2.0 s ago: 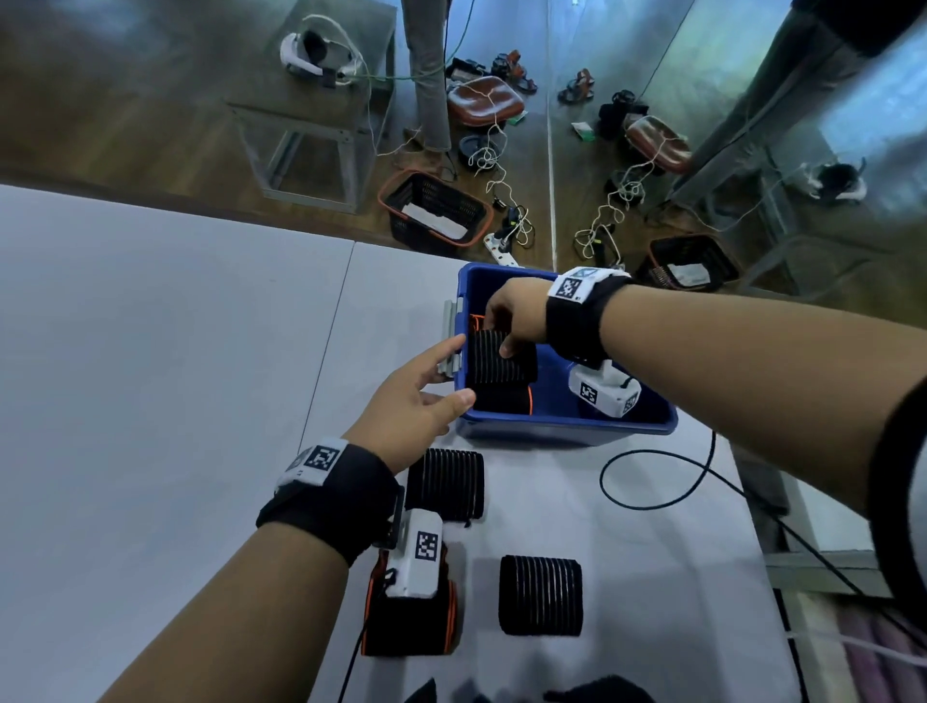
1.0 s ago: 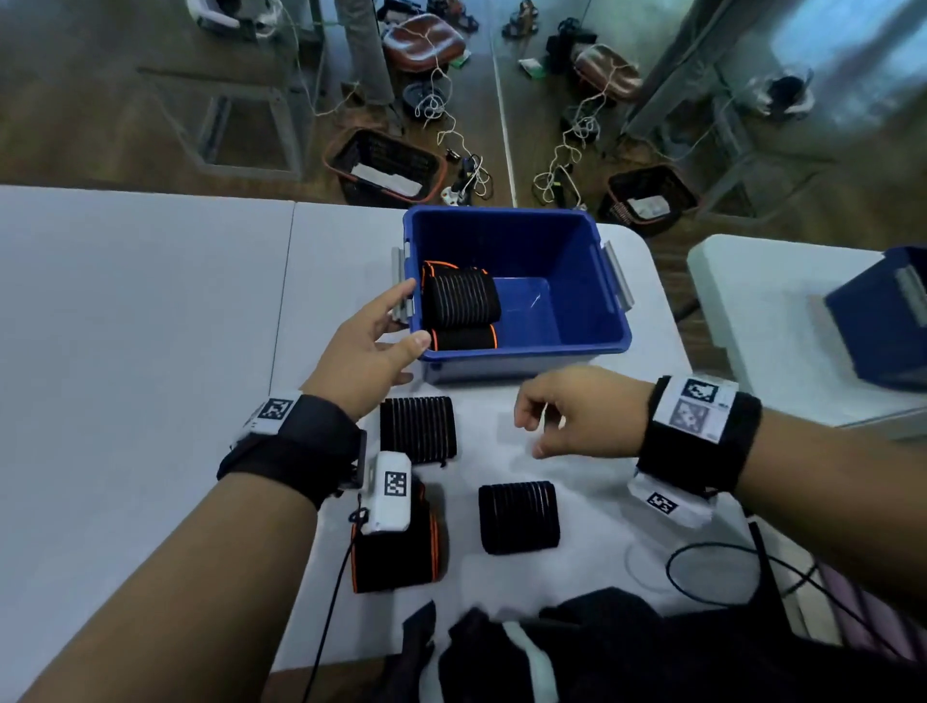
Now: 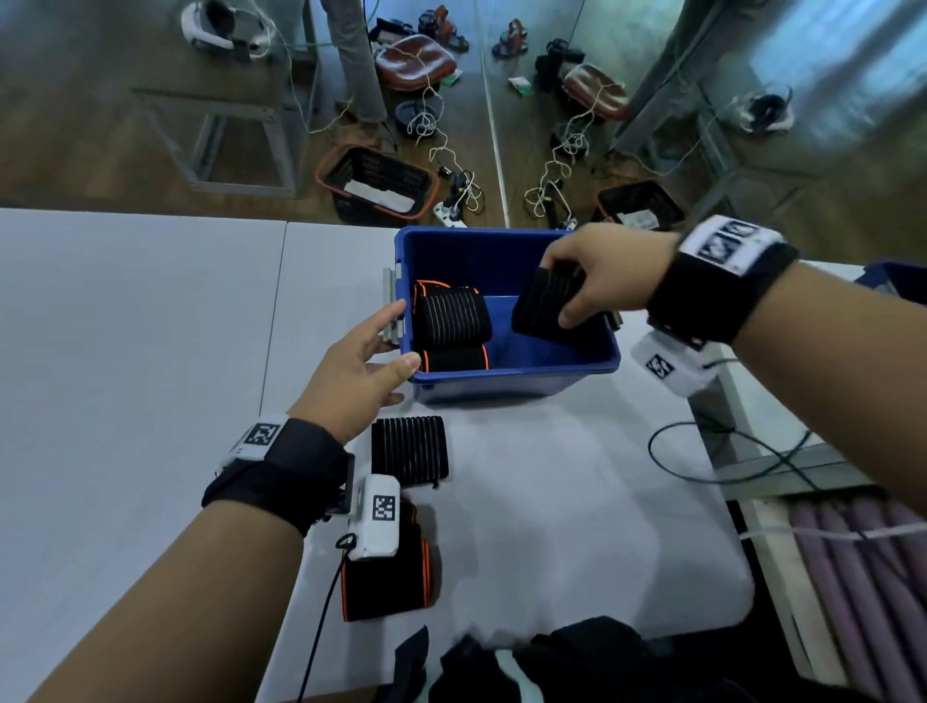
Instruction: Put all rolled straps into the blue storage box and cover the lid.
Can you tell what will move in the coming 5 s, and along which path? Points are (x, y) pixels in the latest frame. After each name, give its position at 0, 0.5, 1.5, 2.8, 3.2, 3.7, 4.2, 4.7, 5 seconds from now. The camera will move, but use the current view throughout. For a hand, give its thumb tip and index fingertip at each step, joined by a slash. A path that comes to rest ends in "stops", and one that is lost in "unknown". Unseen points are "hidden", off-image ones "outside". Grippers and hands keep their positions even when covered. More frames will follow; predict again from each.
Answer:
black rolled strap with gray stripes: (549, 304) (513, 313) (506, 310) stops
black rolled strap with gray stripes: (410, 449) (410, 449) (410, 449) (552, 288) (521, 341) (510, 346) (525, 362) stops
black rolled strap with orange edges: (387, 573) (387, 573) (387, 573) (387, 573) (387, 573) (387, 573) (387, 573) (394, 560) (435, 528)
right hand: (562, 330)/(547, 293) (522, 314)/(509, 301) (456, 436)/(443, 414) (575, 312)/(565, 281) (533, 352)/(530, 330) (513, 322)/(514, 304) (455, 587)/(425, 506) (421, 567)/(405, 513) (471, 542)/(456, 505)

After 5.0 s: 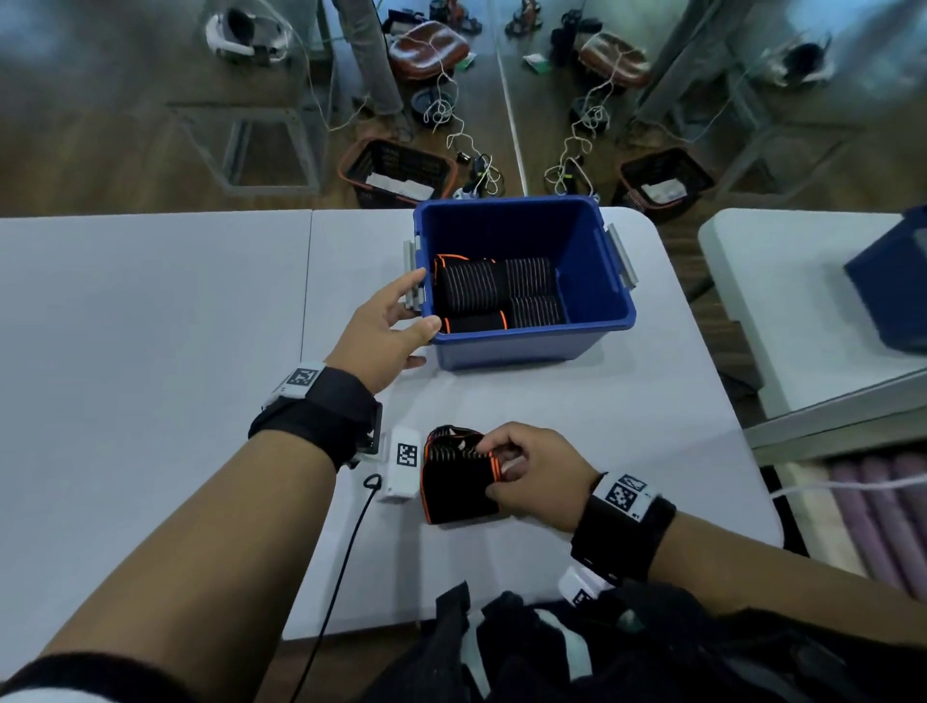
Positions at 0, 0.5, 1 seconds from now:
black rolled strap with orange edges: (461, 480) (570, 269) (539, 302)
left hand: (437, 317)/(427, 266) (436, 316)/(426, 263) (429, 343)/(426, 289)
right hand: (495, 493)/(479, 459) (595, 284)/(594, 247) (546, 281)/(561, 271)

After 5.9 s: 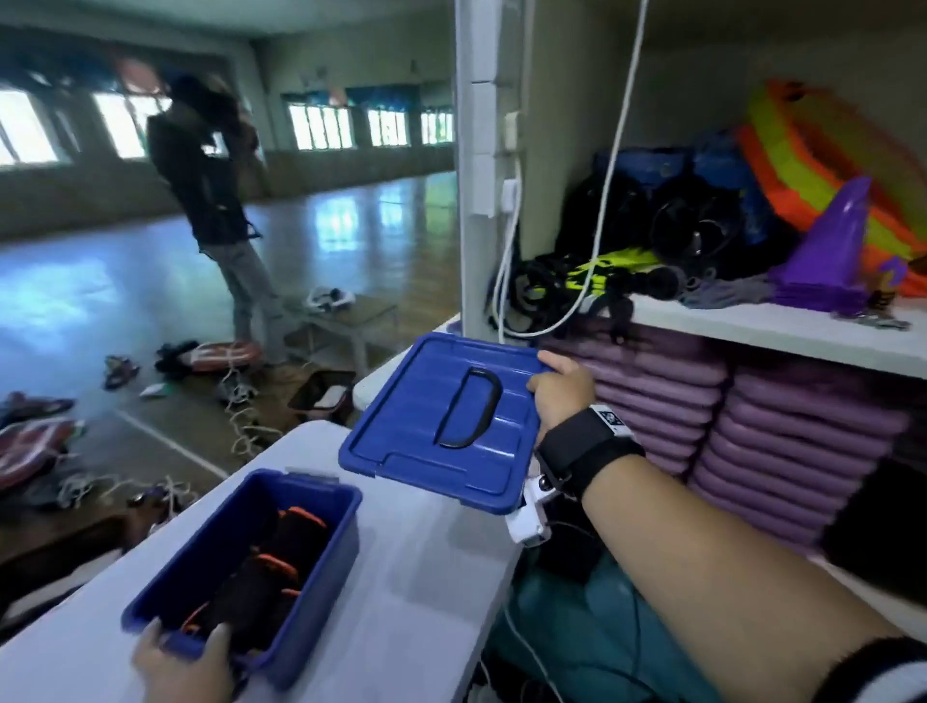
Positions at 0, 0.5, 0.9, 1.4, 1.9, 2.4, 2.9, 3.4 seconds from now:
blue lid with black handle: hidden (304, 579) (310, 587) (287, 588) (273, 583) (271, 594) stops
blue storage box: hidden (228, 635) (294, 577) stops

